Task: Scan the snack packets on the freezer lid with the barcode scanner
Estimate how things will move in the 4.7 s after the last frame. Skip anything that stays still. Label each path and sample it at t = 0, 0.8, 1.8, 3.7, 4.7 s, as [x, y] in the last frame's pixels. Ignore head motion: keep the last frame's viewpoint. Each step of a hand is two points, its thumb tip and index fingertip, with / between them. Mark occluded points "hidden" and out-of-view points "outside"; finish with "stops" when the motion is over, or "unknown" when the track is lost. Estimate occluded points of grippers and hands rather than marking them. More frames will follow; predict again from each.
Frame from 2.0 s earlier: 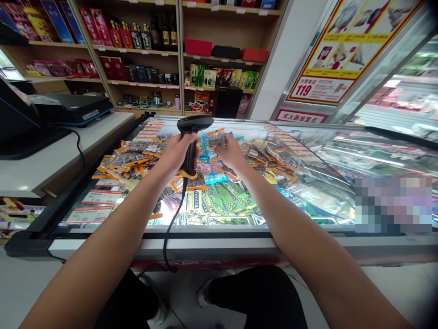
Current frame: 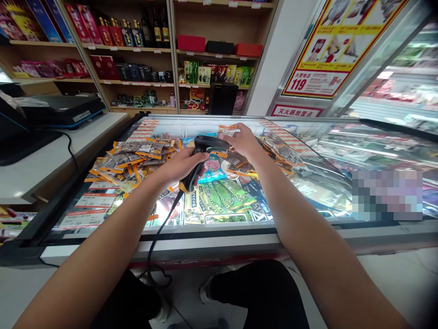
black and yellow barcode scanner: [201, 157] [176, 130] [176, 132] [157, 129] [201, 153]
left hand: [210, 154]/[204, 164] [182, 120]/[182, 132] [184, 125]/[182, 134] [157, 110]/[160, 125] [213, 151]/[204, 158]
right hand: [217, 136]/[226, 132] [216, 144]/[221, 131] [212, 132]/[217, 140] [179, 150]/[180, 147] unknown

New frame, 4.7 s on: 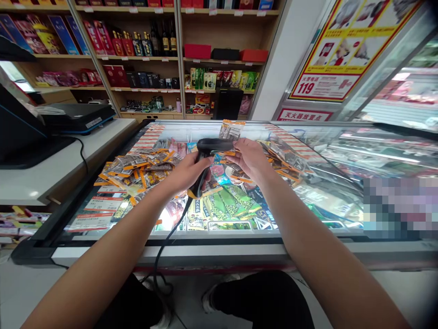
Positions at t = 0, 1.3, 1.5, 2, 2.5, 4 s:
black and yellow barcode scanner: [205, 160] [196, 153] [191, 149] [194, 150] [197, 156] [179, 141]
orange-edged snack packet: hidden hidden hidden [208, 173] [230, 142] hidden
left hand: [217, 158]/[208, 165] [206, 148]/[202, 155] [200, 143]/[198, 149] [203, 145]/[200, 152] [205, 149]/[203, 157] [186, 132]/[186, 142]

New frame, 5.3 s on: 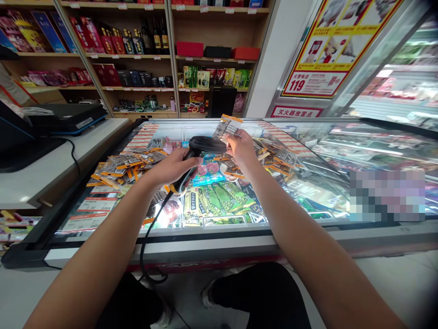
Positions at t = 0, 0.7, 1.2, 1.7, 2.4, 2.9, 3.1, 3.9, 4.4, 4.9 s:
black and yellow barcode scanner: [195, 158] [140, 145] [58, 202] [84, 167] [112, 185] [76, 207] [98, 210] [196, 160] [194, 160] [191, 155]
orange-edged snack packet: [227, 129] [213, 165] hidden hidden hidden hidden hidden hidden hidden hidden
orange-edged snack packet: hidden hidden [154, 197] [154, 197] [154, 197] [179, 210] [195, 193] [226, 143] [226, 144] [261, 141]
left hand: [206, 162]/[195, 167] [147, 140]/[150, 147] [62, 193]/[77, 195] [83, 161]/[95, 166] [113, 179]/[122, 180] [73, 204]/[88, 201] [105, 209]/[116, 206] [202, 149]/[202, 167] [201, 149]/[200, 165] [198, 145]/[200, 156]
right hand: [225, 135]/[229, 135] [217, 163]/[215, 159] [194, 170]/[198, 167] [129, 147]/[135, 147] [140, 162]/[141, 151] [170, 222]/[171, 206] [188, 195]/[196, 193] [228, 142]/[234, 143] [228, 144]/[235, 144] [267, 136]/[269, 135]

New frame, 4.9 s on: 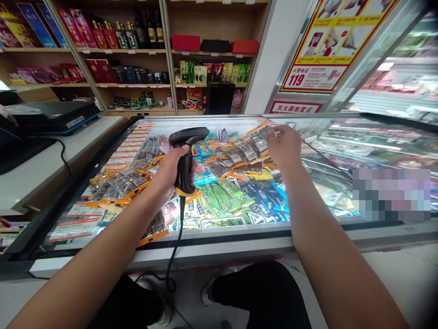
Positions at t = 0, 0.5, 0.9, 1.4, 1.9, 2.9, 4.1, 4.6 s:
black and yellow barcode scanner: [185, 155] [172, 145] [172, 145] [178, 150] [185, 156] [160, 139] [179, 152] [178, 150]
orange-edged snack packet: [261, 138] [252, 150] hidden hidden hidden hidden hidden hidden
orange-edged snack packet: hidden hidden [196, 176] [222, 153] [230, 141] [220, 160] hidden hidden
orange-edged snack packet: hidden hidden hidden hidden hidden hidden [216, 142] [225, 141]
left hand: [192, 144]/[196, 155] [175, 131]/[182, 145] [176, 130]/[181, 144] [184, 140]/[190, 149] [192, 146]/[192, 164] [163, 124]/[169, 139] [187, 145]/[186, 157] [187, 146]/[186, 154]
right hand: [267, 133]/[268, 131] [192, 176]/[192, 165] [194, 185]/[191, 173] [220, 151]/[219, 150] [227, 143]/[226, 138] [220, 162]/[217, 147] [211, 131]/[210, 130] [225, 131]/[225, 127]

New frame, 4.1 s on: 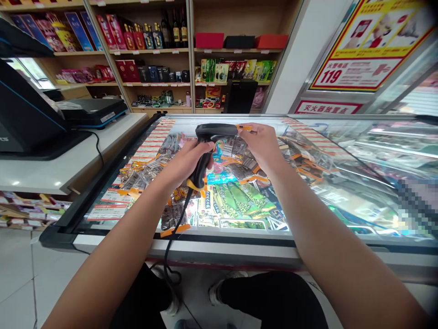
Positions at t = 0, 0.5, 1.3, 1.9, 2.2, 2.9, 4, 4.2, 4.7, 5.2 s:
black and yellow barcode scanner: [206, 149] [206, 147] [186, 133] [215, 158] [212, 155] [189, 136] [198, 137] [209, 150] [210, 152] [186, 133]
orange-edged snack packet: [241, 142] [250, 141] hidden hidden hidden hidden hidden hidden hidden hidden
orange-edged snack packet: hidden hidden [202, 182] [246, 123] [247, 122] hidden hidden hidden hidden hidden
left hand: [215, 143]/[212, 154] [215, 143]/[212, 152] [191, 116]/[194, 133] [226, 158]/[218, 167] [224, 154]/[217, 162] [196, 122]/[197, 136] [205, 130]/[207, 140] [219, 146]/[217, 155] [219, 145]/[216, 159] [188, 117]/[193, 132]
right hand: [237, 130]/[235, 128] [251, 130]/[251, 126] [194, 175]/[199, 174] [243, 123]/[250, 128] [247, 122]/[248, 127] [209, 159]/[207, 154] unknown

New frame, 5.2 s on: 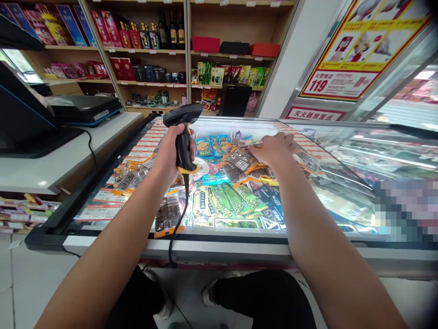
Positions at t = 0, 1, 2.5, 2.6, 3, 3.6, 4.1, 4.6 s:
black and yellow barcode scanner: [183, 133] [173, 129] [175, 130] [173, 129] [180, 133] [210, 161] stops
orange-edged snack packet: [168, 216] [168, 216] [168, 216] [168, 216] [199, 185] [246, 135] [243, 134] hidden
left hand: [186, 118]/[189, 133] [171, 108]/[180, 124] [179, 113]/[182, 129] [177, 111]/[181, 128] [187, 120]/[188, 134] [222, 160]/[214, 170] stops
right hand: [247, 145]/[261, 143] [214, 165]/[215, 166] [177, 196]/[180, 188] [169, 215]/[170, 195] [195, 178]/[196, 164] [236, 128]/[244, 128] [236, 130]/[245, 130] unknown

